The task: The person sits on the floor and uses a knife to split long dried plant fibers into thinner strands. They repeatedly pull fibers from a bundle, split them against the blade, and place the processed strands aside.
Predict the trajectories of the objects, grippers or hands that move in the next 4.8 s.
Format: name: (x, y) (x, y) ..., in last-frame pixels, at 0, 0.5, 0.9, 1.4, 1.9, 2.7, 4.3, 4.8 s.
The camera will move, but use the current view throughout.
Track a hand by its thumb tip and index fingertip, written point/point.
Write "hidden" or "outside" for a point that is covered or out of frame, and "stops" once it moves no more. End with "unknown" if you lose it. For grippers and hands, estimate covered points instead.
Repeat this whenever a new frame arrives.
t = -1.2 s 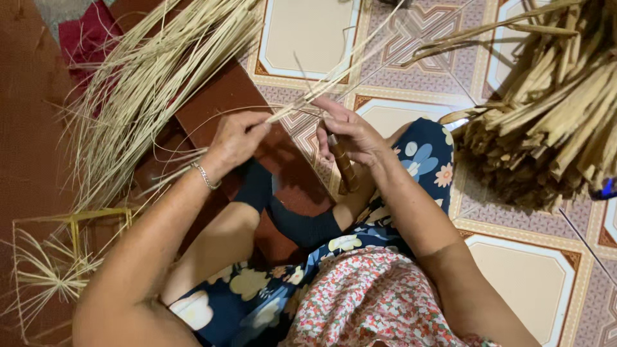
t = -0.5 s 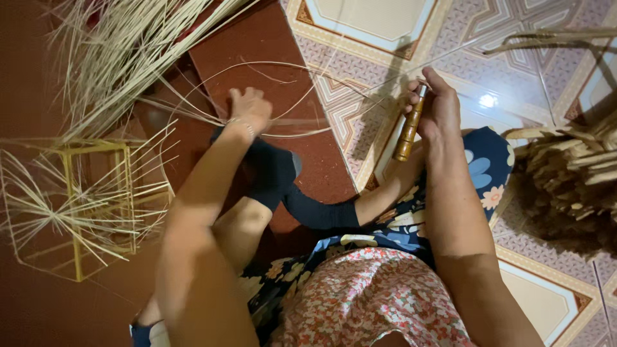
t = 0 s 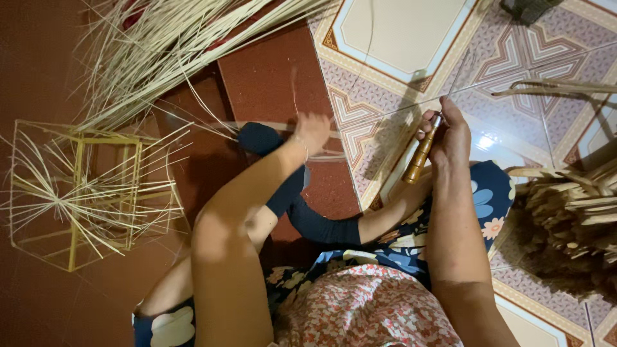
wooden-handled knife: (435, 123) (425, 125) (421, 119) (488, 140) (491, 178) outside (606, 132) (456, 110)
bunch of thin split fiber strands: (284, 135) (308, 159) stops
long pale fiber strip: hidden hidden hidden hidden hidden hidden (394, 122) (431, 94)
small bundle of pale fiber strips: (227, 56) (227, 56) (239, 42) (251, 81) (251, 81) (230, 97) (212, 40) hidden
left hand: (325, 144)/(322, 121) (349, 52)/(342, 41) outside (456, 101)/(452, 101) (465, 139)/(466, 127) (350, 81)/(349, 83) (332, 88)/(334, 91) (398, 102)/(397, 90)
right hand: (449, 100)/(442, 102) (437, 99)/(430, 94) (427, 102)/(426, 94) (512, 136)/(490, 103) (522, 179)/(482, 135) outside outside (486, 99)/(457, 108)

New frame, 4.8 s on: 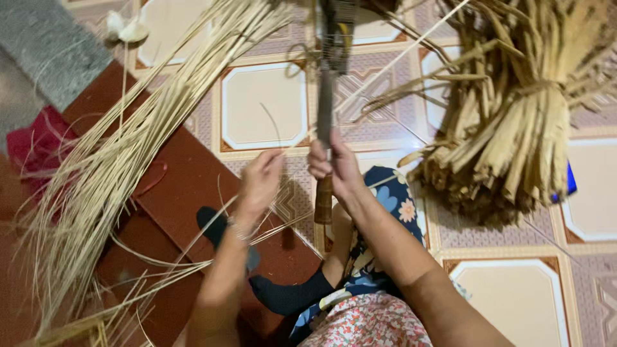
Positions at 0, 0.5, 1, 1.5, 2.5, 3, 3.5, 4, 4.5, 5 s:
wooden-handled knife: (325, 143) (433, 118) (343, 181) (351, 191) (350, 212) (349, 213) (344, 214) (358, 201) (353, 198) (351, 186)
long pale fiber strip: (301, 140) (250, 172) (249, 194) (243, 204) (232, 212) (231, 218) (231, 218) (233, 223) (241, 217) (244, 217)
left hand: (280, 158)/(277, 149) (170, 191)/(170, 206) (323, 168)/(323, 169) (322, 177)/(323, 176) (321, 198)/(321, 197) (324, 200)/(324, 199) (325, 202)/(324, 202) (308, 203)/(310, 205) (317, 199)/(316, 200) (307, 194)/(308, 190)
right hand: (340, 125)/(324, 141) (438, 99)/(415, 99) (348, 170)/(335, 170) (363, 181)/(335, 169) (363, 205)/(329, 195) (364, 207)/(332, 201) (359, 209)/(330, 195) (373, 197)/(323, 192) (368, 198)/(322, 194) (370, 176)/(335, 178)

